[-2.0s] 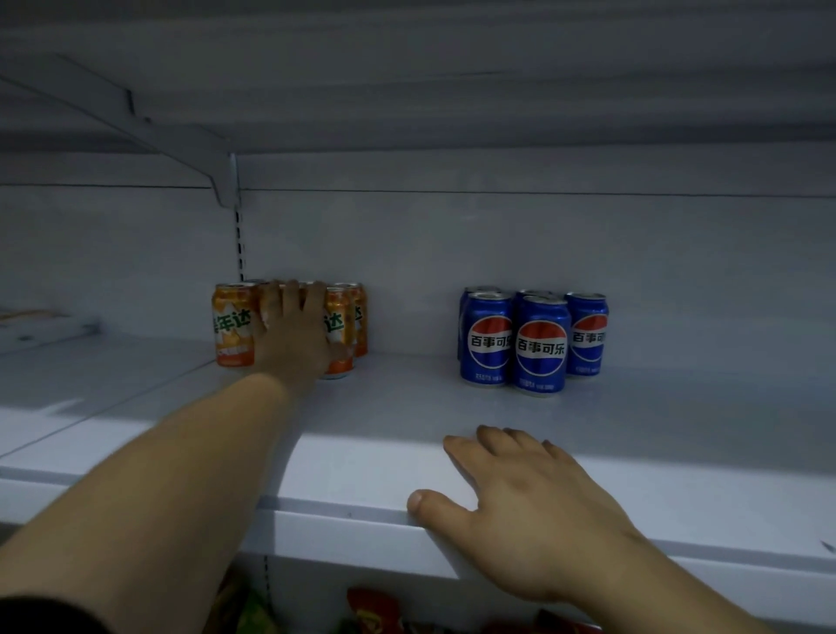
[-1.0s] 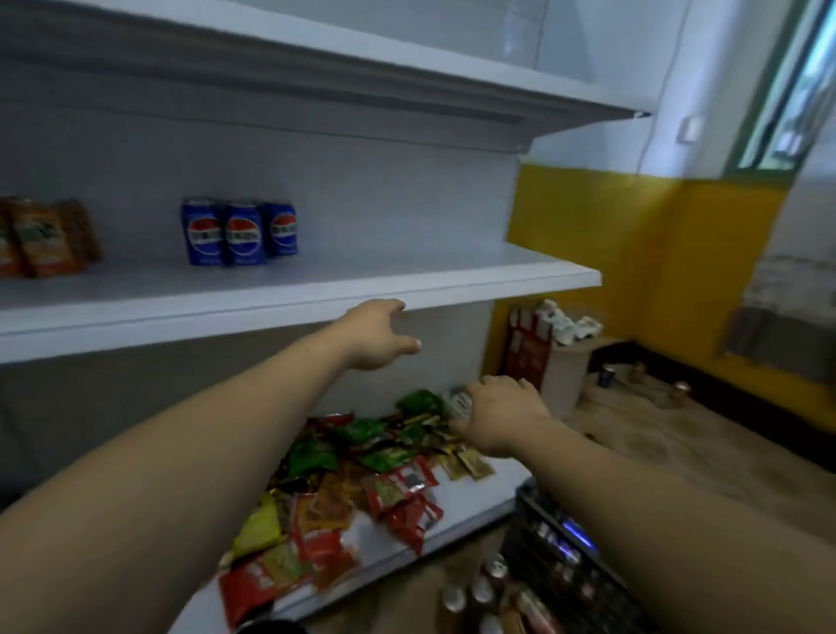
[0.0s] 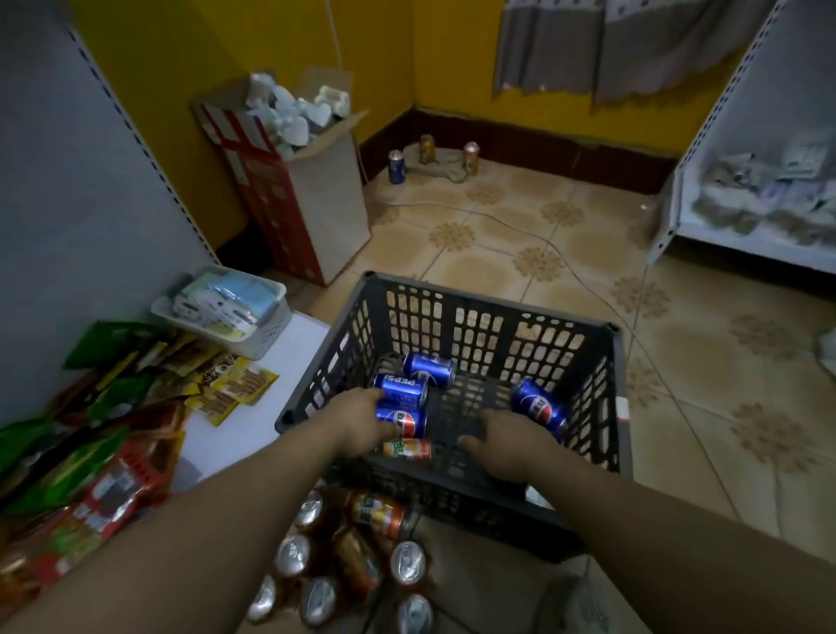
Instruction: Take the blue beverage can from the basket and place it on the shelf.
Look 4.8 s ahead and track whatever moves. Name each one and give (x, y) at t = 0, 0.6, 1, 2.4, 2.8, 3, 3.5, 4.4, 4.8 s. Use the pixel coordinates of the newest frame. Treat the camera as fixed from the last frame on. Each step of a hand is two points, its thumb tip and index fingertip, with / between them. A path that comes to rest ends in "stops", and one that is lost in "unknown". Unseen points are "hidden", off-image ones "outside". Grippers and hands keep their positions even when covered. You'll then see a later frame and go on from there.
orange Mirinda can: (408, 448) (398, 449) (405, 406) hidden hidden hidden hidden hidden hidden
left hand: (401, 427)/(389, 397) (382, 448)/(390, 421) (388, 394)/(371, 378) unknown
right hand: (456, 438)/(469, 423) (414, 471)/(417, 439) (403, 416)/(422, 389) unknown

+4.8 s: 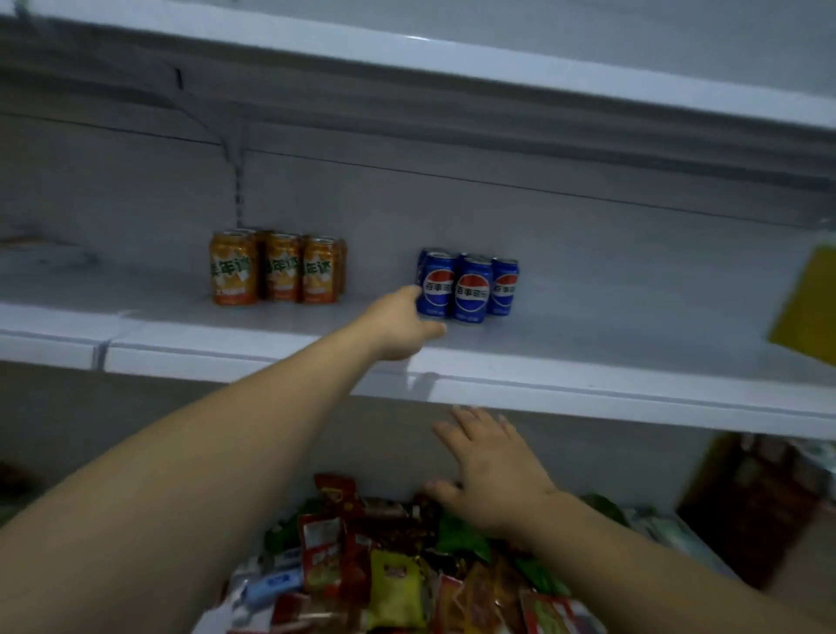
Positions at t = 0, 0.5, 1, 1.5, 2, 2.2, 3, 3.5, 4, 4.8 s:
blue Pepsi can: hidden hidden outside outside outside outside (751, 408) (571, 335) (532, 312) (517, 299)
left hand: (447, 318)/(416, 284) outside outside outside outside outside (742, 471)/(688, 409) (484, 356)/(453, 342) stops
right hand: (424, 476)/(429, 407) outside outside outside outside outside (713, 381)/(761, 320) (550, 324)/(592, 281) (515, 325)/(544, 287) (516, 318)/(523, 286)

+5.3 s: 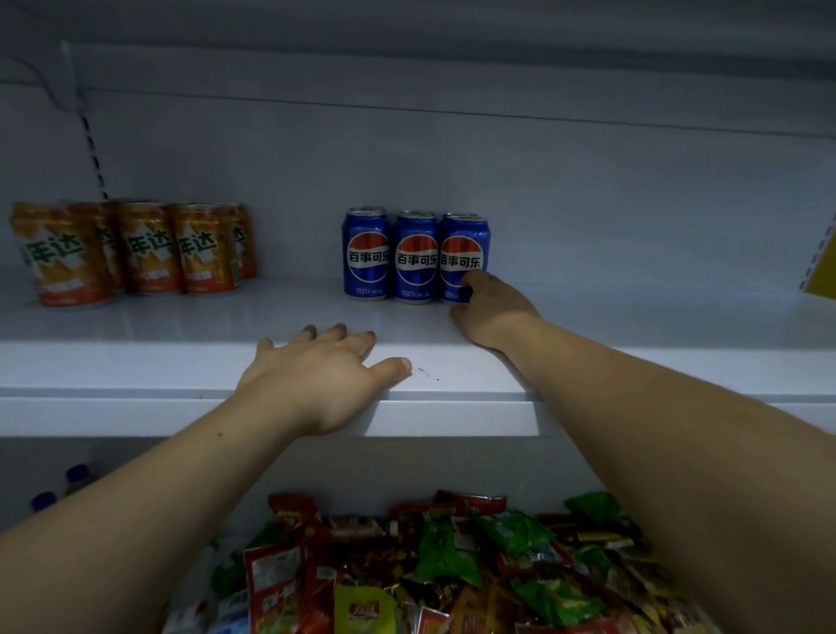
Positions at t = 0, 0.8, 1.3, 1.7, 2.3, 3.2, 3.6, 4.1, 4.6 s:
blue Pepsi can: hidden hidden outside outside outside hidden hidden (481, 357) (384, 296)
left hand: (404, 355)/(377, 323) (614, 479)/(554, 394) unknown
right hand: (453, 304)/(463, 280) (733, 394)/(760, 337) unknown

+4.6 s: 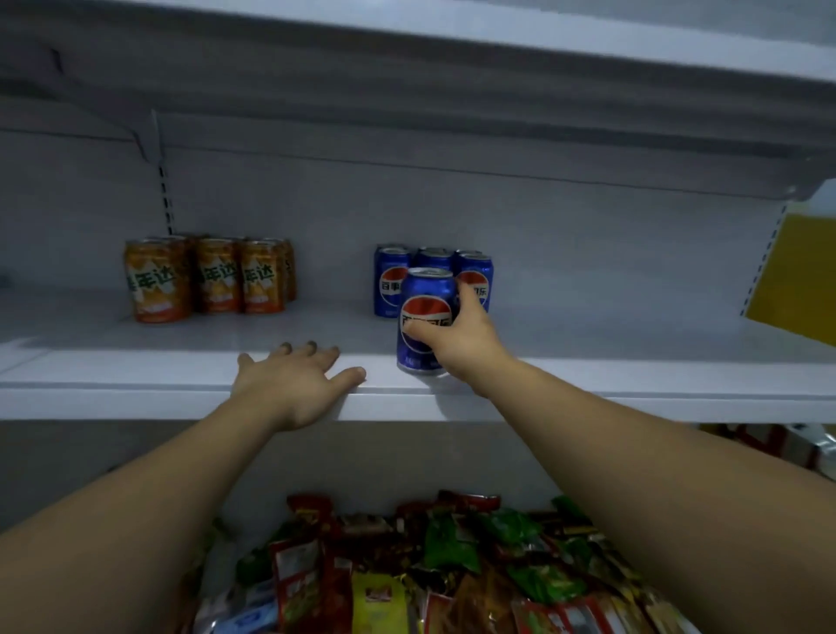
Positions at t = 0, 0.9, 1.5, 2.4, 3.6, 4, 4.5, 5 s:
blue Pepsi can: (426, 320) (396, 294) (397, 291) hidden hidden hidden (397, 293) (397, 293)
blue Pepsi can: outside outside outside outside outside outside outside (564, 356)
left hand: (362, 366)/(339, 341) (360, 365)/(339, 341) (360, 365)/(339, 343) outside outside outside outside (576, 360)/(531, 268)
right hand: (408, 323)/(445, 280) (380, 330)/(399, 315) (379, 331)/(401, 324) outside outside outside outside (537, 402)/(555, 340)

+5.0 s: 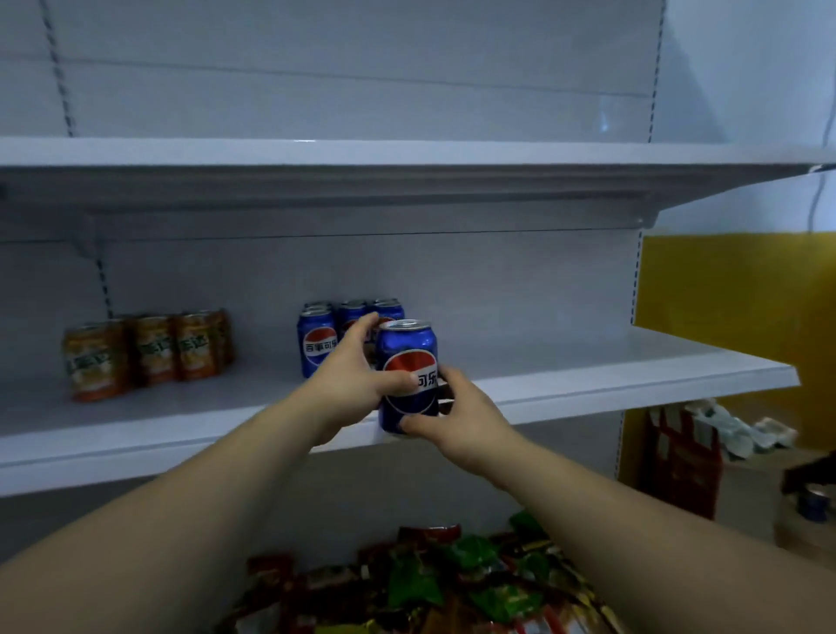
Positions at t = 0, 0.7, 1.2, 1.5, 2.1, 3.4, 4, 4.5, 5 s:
blue Pepsi can: (408, 376) (360, 348) stops
blue Pepsi can: outside outside outside outside outside outside outside outside (651, 483)
left hand: (420, 379)/(390, 314) (339, 405)/(321, 388) (340, 405)/(321, 390) (340, 405)/(320, 389) (397, 413)/(364, 400) outside outside outside (636, 443)/(606, 419)
right hand: (397, 415)/(417, 366) (346, 368)/(369, 346) (358, 365)/(363, 357) (353, 367)/(358, 359) (505, 400)/(522, 368) outside outside outside (639, 515)/(636, 477)

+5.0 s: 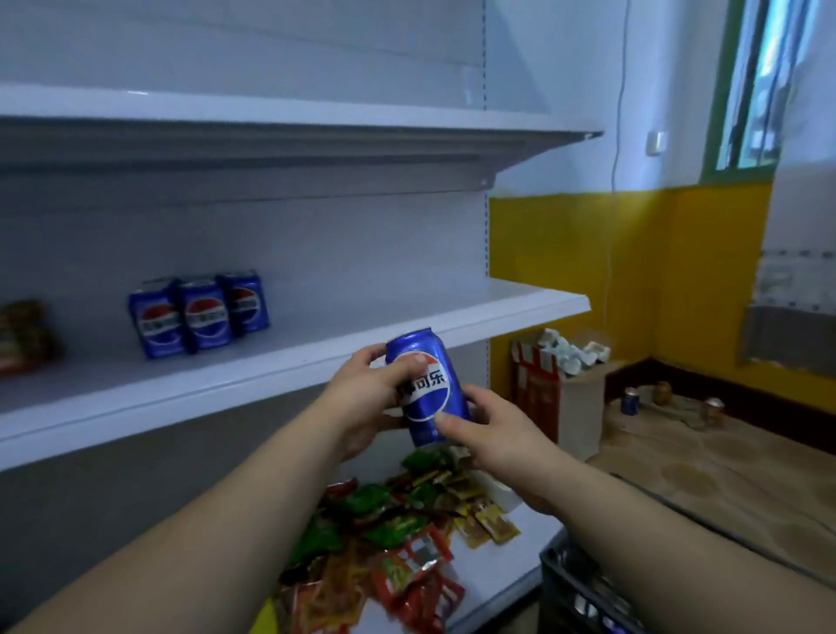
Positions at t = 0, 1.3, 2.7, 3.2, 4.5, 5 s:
blue Pepsi can: (426, 387) (243, 313) (248, 305) stops
blue Pepsi can: outside outside outside outside (686, 557) (526, 379)
left hand: (427, 361)/(413, 348) (253, 314)/(219, 264) (526, 437)/(499, 387) (686, 587)/(663, 552) (657, 584)/(658, 521) (524, 438)/(488, 398)
right hand: (428, 416)/(437, 390) (290, 344)/(307, 350) (577, 512)/(595, 485) outside (666, 564)/(656, 534) (507, 340)/(511, 335)

